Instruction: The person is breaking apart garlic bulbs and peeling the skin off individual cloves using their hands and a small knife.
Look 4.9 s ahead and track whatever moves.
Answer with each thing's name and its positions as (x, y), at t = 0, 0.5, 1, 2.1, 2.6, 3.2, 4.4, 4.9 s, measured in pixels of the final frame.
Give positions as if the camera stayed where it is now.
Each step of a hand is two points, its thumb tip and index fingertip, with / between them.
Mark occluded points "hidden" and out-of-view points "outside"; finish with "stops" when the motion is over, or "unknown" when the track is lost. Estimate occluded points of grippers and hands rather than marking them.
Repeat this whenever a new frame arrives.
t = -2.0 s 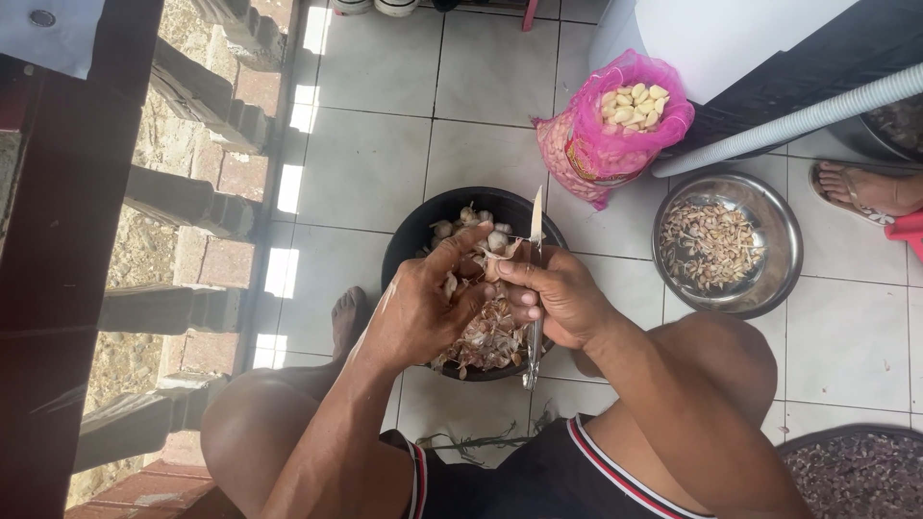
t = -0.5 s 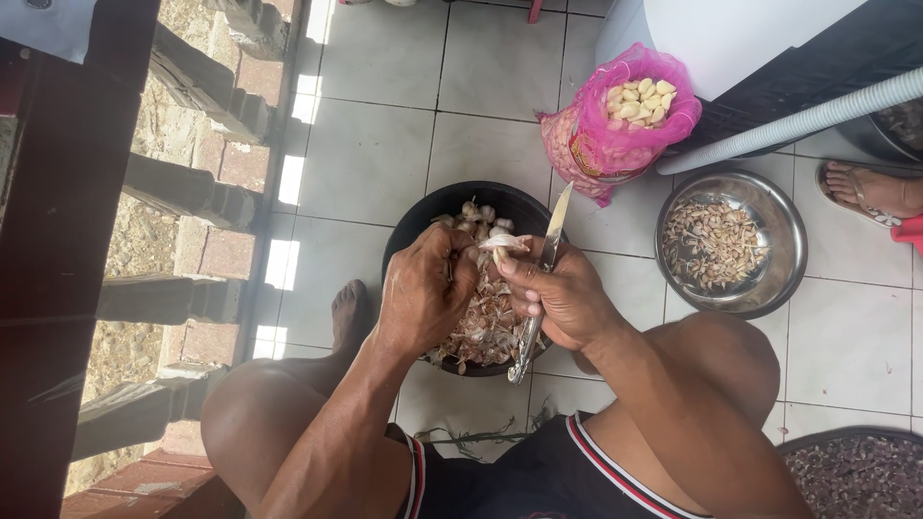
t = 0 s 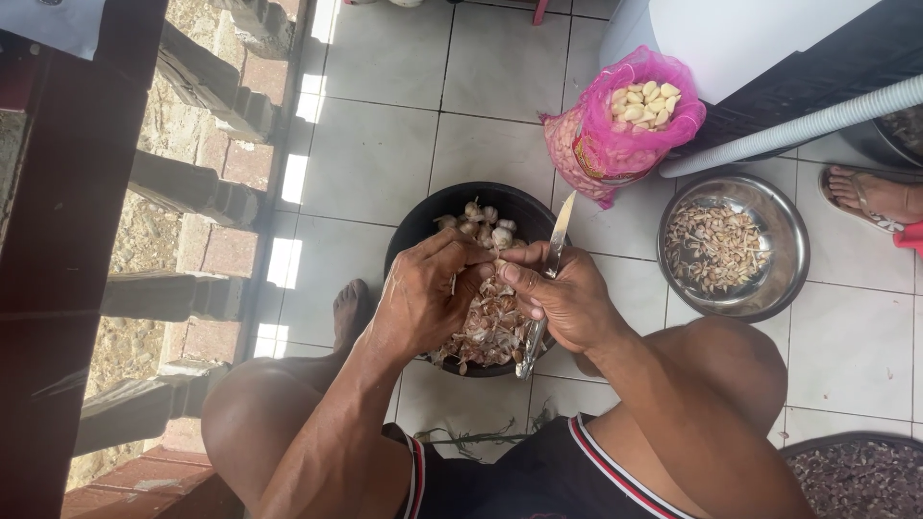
small silver knife: (545, 285) (551, 283) (568, 279) (529, 251) (541, 267) (543, 269) (541, 273) (548, 259)
garlic clove: (493, 259) (509, 270) (524, 268) hidden hidden hidden hidden hidden
garlic clove: hidden hidden hidden (476, 241) (500, 239) (499, 237) (504, 250) (505, 236)
left hand: (493, 264)/(492, 262) (493, 272)/(492, 285) (452, 262)/(447, 265) (471, 249)/(471, 245) (483, 241)/(490, 232) (489, 242)/(483, 245) (491, 232)/(481, 237) (490, 240)/(484, 237)
right hand: (503, 267)/(497, 253) (517, 261)/(502, 240) (520, 278)/(520, 246) (484, 250)/(480, 236) (515, 233)/(499, 215) (507, 247)/(501, 226) (515, 251)/(504, 229) (517, 248)/(508, 225)

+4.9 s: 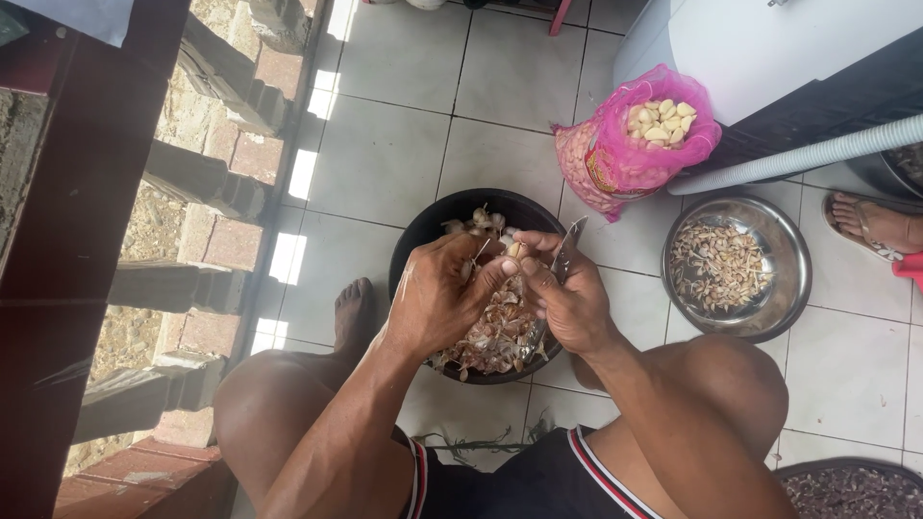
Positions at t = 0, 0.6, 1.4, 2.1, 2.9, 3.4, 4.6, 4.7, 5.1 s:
small silver knife: (557, 277) (563, 276) (552, 297) (554, 296) (555, 295) (554, 295) (553, 297) (551, 299) (550, 304)
garlic clove: (516, 252) (515, 258) (522, 265) (514, 264) (513, 273) (519, 259) (517, 260) (513, 260) (508, 269)
left hand: (504, 257)/(497, 253) (520, 262)/(516, 261) (521, 282)/(510, 271) (509, 263)/(498, 266) (491, 247)/(492, 245) (512, 276)/(507, 266) (508, 273)/(503, 271) (501, 270)/(498, 280) (497, 254)/(486, 259)
right hand: (527, 264)/(519, 240) (530, 267)/(525, 249) (524, 257)/(517, 268) (521, 266)/(518, 285) (518, 266)/(515, 285) (527, 255)/(516, 265) (525, 256)/(517, 267) (521, 257)/(517, 269) (517, 269)/(511, 280)

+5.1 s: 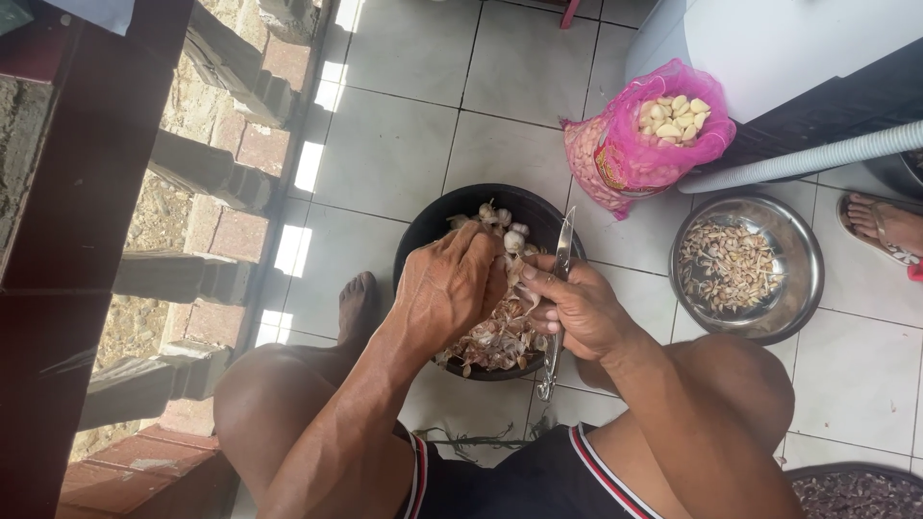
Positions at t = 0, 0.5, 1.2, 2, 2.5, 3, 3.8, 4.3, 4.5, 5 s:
small silver knife: (557, 301) (558, 298) (552, 303) (557, 302) (564, 300) (576, 298) (686, 200) (565, 272) stops
garlic clove: (515, 265) (523, 258) (510, 274) (515, 278) (523, 271) (535, 266) hidden hidden hidden hidden
left hand: (504, 251)/(493, 256) (516, 267)/(511, 266) (471, 241)/(479, 246) (497, 279)/(500, 291) (501, 281)/(502, 282) (458, 264)/(456, 264) (443, 277)/(445, 260) (522, 254)/(524, 239) (516, 256)/(523, 258) (516, 258)/(511, 261)
right hand: (524, 266)/(518, 276) (530, 257)/(519, 264) (518, 275)/(507, 293) (524, 275)/(510, 274) (529, 272)/(518, 276) (536, 271)/(531, 273) (673, 148)/(672, 157) (539, 229)/(531, 220) (531, 240)/(523, 233) (531, 240)/(526, 232)

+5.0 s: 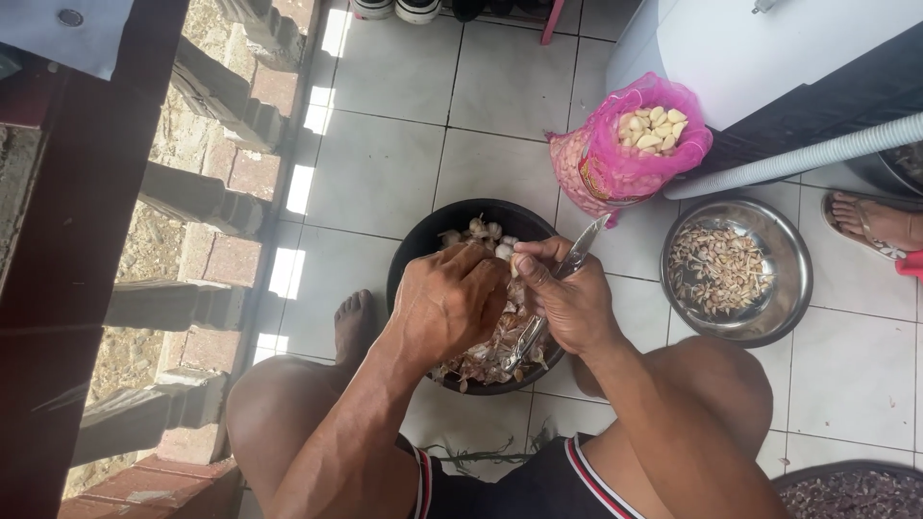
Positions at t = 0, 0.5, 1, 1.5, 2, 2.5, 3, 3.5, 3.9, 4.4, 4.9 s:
small silver knife: (552, 293) (555, 287) (547, 296) (537, 285) (541, 276) (514, 284) (504, 277) (512, 335) (535, 356) (536, 406) (612, 413)
garlic clove: (516, 264) (509, 268) (506, 266) (487, 256) (492, 254) (465, 262) (447, 278) (452, 314) (465, 334) (504, 348) (581, 359)
partial garlic bulb with stem: hidden hidden hidden hidden hidden hidden hidden hidden (398, 341) (401, 330) (491, 373)
left hand: (504, 275)/(499, 279) (489, 259)/(493, 267) (486, 264)/(485, 270) (475, 259)/(473, 262) (432, 237)/(444, 230) (447, 254)/(445, 263) (420, 286)/(411, 237) (449, 332)/(446, 309) (452, 355)/(457, 343) (452, 344)/(449, 325) (542, 386)/(544, 372)
right hand: (519, 256)/(514, 247) (517, 256)/(517, 252) (514, 245)/(516, 256) (492, 255)/(491, 246) (497, 263)/(495, 231) (472, 270)/(468, 244) (459, 286)/(454, 269) (471, 324)/(462, 305) (475, 347)/(483, 316) (503, 351)/(493, 329) (592, 361)/(577, 342)

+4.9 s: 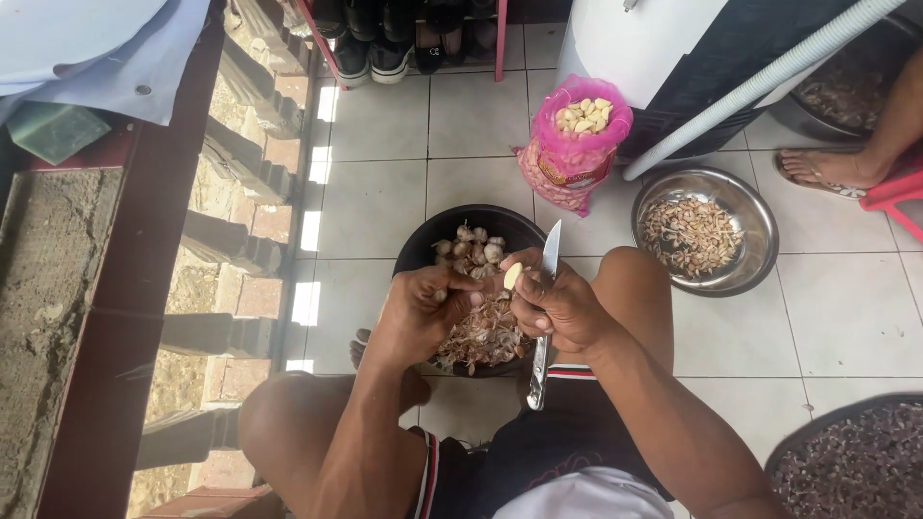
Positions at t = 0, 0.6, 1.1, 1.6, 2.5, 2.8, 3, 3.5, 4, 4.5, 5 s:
small silver knife: (545, 314) (619, 305) (595, 205) (521, 331) (542, 300) (530, 301) (529, 285) (519, 270) (519, 280) (520, 290) (492, 285)
garlic clove: (512, 275) (594, 262) hidden hidden hidden hidden hidden hidden hidden hidden hidden
partial garlic bulb with stem: (438, 294) hidden hidden hidden (504, 297) (496, 290) (483, 276) (479, 273) (426, 270) (463, 291) (451, 288)
garlic clove: hidden hidden hidden hidden hidden hidden hidden hidden (508, 264) (483, 280) (474, 271)
left hand: (481, 298)/(481, 287) (444, 286)/(452, 296) (436, 341)/(437, 354) (470, 329)/(466, 338) (521, 327)/(502, 281) (502, 288)/(504, 268) (489, 282)/(484, 273) (487, 280)/(482, 272) (431, 270)/(430, 268) (486, 278)/(483, 266) (476, 277)/(474, 268)
right hand: (519, 274)/(507, 264) (603, 264)/(590, 253) (593, 155)/(595, 168) (527, 273)/(505, 296) (511, 287)/(509, 283) (507, 278)/(500, 280) (500, 291)/(504, 276) (482, 275)/(489, 268) (503, 270)/(505, 269) (495, 282)/(484, 275) (499, 291)/(479, 267)

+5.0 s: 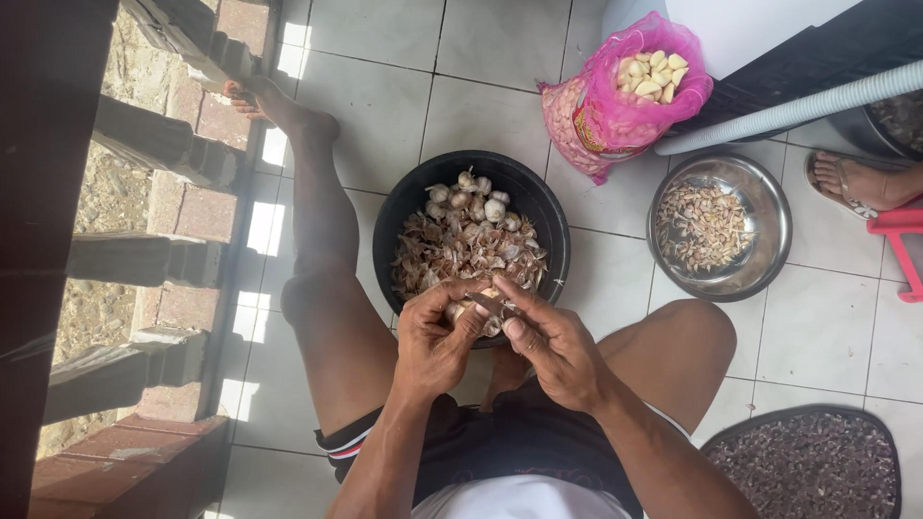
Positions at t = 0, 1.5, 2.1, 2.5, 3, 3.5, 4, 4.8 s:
small silver knife: (508, 314) (540, 354) (532, 346) (531, 348) (530, 332) (538, 324) (546, 322) (534, 314)
garlic clove: (489, 296) (502, 299) (495, 306) (498, 310) (493, 301) (498, 306) (503, 313) (496, 309)
left hand: (491, 306)/(489, 289) (492, 308)/(488, 289) (492, 294)/(499, 314) (501, 318)/(501, 312) (487, 314)/(482, 301) (490, 317)/(488, 308) (497, 322)/(492, 305) (489, 316)/(486, 318)
right hand: (516, 327)/(494, 284) (531, 309)/(515, 300) (516, 314)/(506, 306) (518, 317)/(506, 310) (488, 327)/(495, 309) (498, 324)/(502, 308) (513, 319)/(505, 294) (506, 304)/(503, 306)

